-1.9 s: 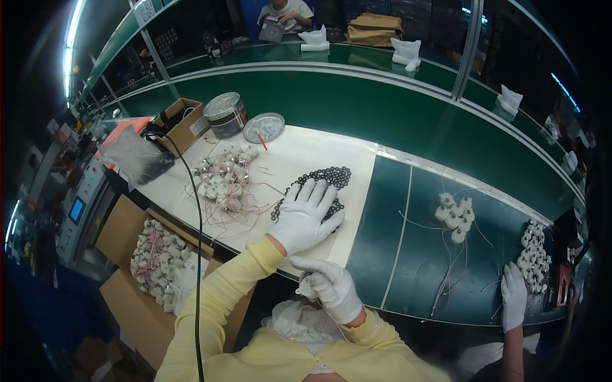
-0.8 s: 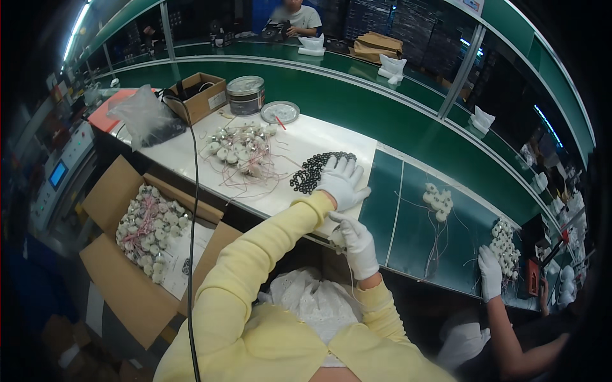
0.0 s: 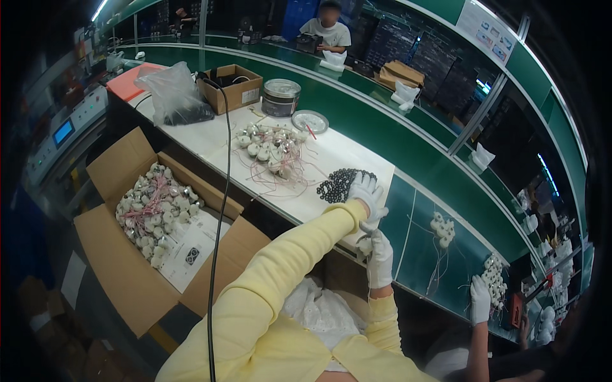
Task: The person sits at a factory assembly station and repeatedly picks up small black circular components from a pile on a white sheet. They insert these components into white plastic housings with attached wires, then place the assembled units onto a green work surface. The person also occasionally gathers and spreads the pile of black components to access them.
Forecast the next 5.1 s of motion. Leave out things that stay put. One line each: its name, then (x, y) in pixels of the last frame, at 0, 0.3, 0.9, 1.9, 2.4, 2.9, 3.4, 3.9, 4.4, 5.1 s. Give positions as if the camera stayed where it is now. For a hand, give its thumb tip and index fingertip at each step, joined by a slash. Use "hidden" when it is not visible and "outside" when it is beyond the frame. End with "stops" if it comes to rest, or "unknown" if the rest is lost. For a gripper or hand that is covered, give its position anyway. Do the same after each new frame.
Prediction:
pile of small black rings: (342, 186) (345, 185) (343, 186) (344, 191) (351, 197) stops
white plastic housing with wires: (364, 246) (393, 243) (411, 251) (402, 263) (389, 263) (394, 265) (405, 256) (396, 226) (390, 214) (393, 220)
left hand: (385, 211)/(377, 186) (388, 204)/(378, 187) (379, 198)/(377, 186) (382, 198)/(374, 183) (376, 179)/(368, 168) (293, 156)/(297, 137) (280, 171)/(276, 141) (279, 161)/(285, 141) (281, 169)/(288, 156) (281, 170)/(290, 158)
right hand: (376, 230)/(360, 224) (413, 228)/(393, 220) (430, 242)/(406, 228) (398, 256)/(401, 250) (386, 256)/(392, 249) (391, 260)/(397, 249) (401, 250)/(406, 245) (394, 221)/(393, 215) (391, 213)/(387, 203) (395, 219)/(390, 213)

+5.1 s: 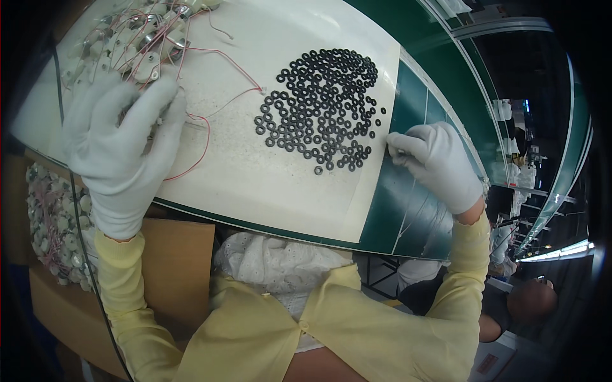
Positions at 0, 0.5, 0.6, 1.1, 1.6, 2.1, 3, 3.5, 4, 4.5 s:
white plastic housing with wires: (397, 151) (383, 142) (381, 139) (414, 184) (412, 184) (442, 153) (447, 173) stops
white plastic housing with wires: (159, 117) (165, 123) (165, 119) (159, 117) (164, 122) (169, 127) (367, 247) (459, 282) (396, 174) (385, 152)
left hand: (161, 99)/(167, 70) (173, 112)/(181, 68) (171, 108)/(181, 66) (166, 110)/(169, 81) (175, 116)/(183, 82) (195, 122)/(181, 67) (415, 192)/(427, 35) (227, 10)/outside (236, 59)/(238, 46) (205, 86)/(212, 32)
right hand: (403, 153)/(397, 144) (390, 152)/(388, 142) (387, 149)/(388, 140) (412, 217)/(412, 202) (408, 187)/(421, 177) (434, 170)/(448, 152) (348, 183)/(461, 142) (429, 287)/(445, 238) (393, 171)/(392, 151) (387, 160)/(378, 133)

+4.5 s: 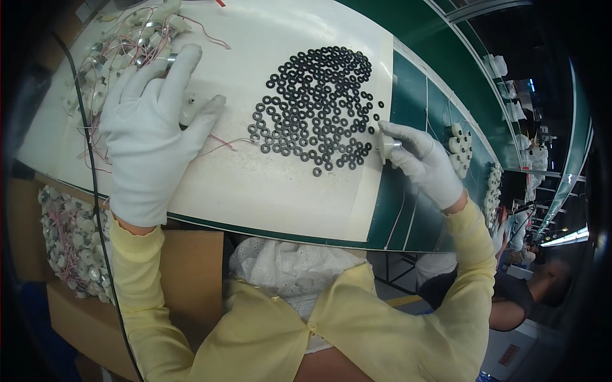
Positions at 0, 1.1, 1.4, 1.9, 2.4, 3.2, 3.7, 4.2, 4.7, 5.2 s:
white plastic housing with wires: (386, 146) (378, 164) (383, 176) (409, 170) (411, 169) (459, 182) stops
white plastic housing with wires: (189, 108) (195, 136) stops
small black ring: hidden hidden hidden (404, 172) (424, 173) (451, 176) (451, 176) hidden hidden hidden
left hand: (199, 100)/(197, 48) (204, 106)/(207, 53) (202, 107)/(207, 54) (206, 106)/(205, 59) (195, 107)/(194, 58) (173, 116)/(173, 61) (184, 127)/(173, 83) (190, 125)/(172, 82) (193, 135)/(140, 116) (170, 269)/(151, 266)
right hand: (389, 154)/(378, 128) (390, 173)/(379, 160) (403, 182)/(387, 176) (416, 175)/(415, 157) (399, 171)/(408, 159) (450, 223)/(462, 214) (417, 226)/(431, 222) (310, 229)/(301, 220) (282, 201)/(277, 196) (288, 198)/(284, 192)

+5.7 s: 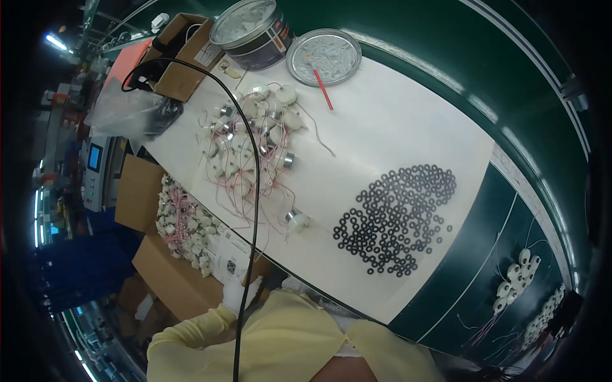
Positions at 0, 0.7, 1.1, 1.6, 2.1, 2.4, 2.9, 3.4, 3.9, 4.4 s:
white plastic housing with wires: (298, 221) (298, 221) (298, 221) (298, 221) (298, 221) (298, 221) (309, 187) (288, 366) outside (393, 367)
left hand: (258, 278)/(256, 269) (249, 263)/(247, 254) (255, 235)/(254, 224) (264, 240)/(264, 227) (271, 258)/(272, 244) (271, 286)/(265, 268) (57, 220)/(44, 218) (273, 121)/(274, 75) (311, 110)/(312, 78) (294, 174)/(304, 142)
right hand: (387, 276)/(386, 269) (372, 256)/(373, 250) (364, 228)/(365, 224) (361, 230)/(363, 227) (365, 216)/(369, 213) (315, 285)/(315, 276) (307, 194)/(321, 188) (272, 358)/(282, 350) outside (429, 377)/outside

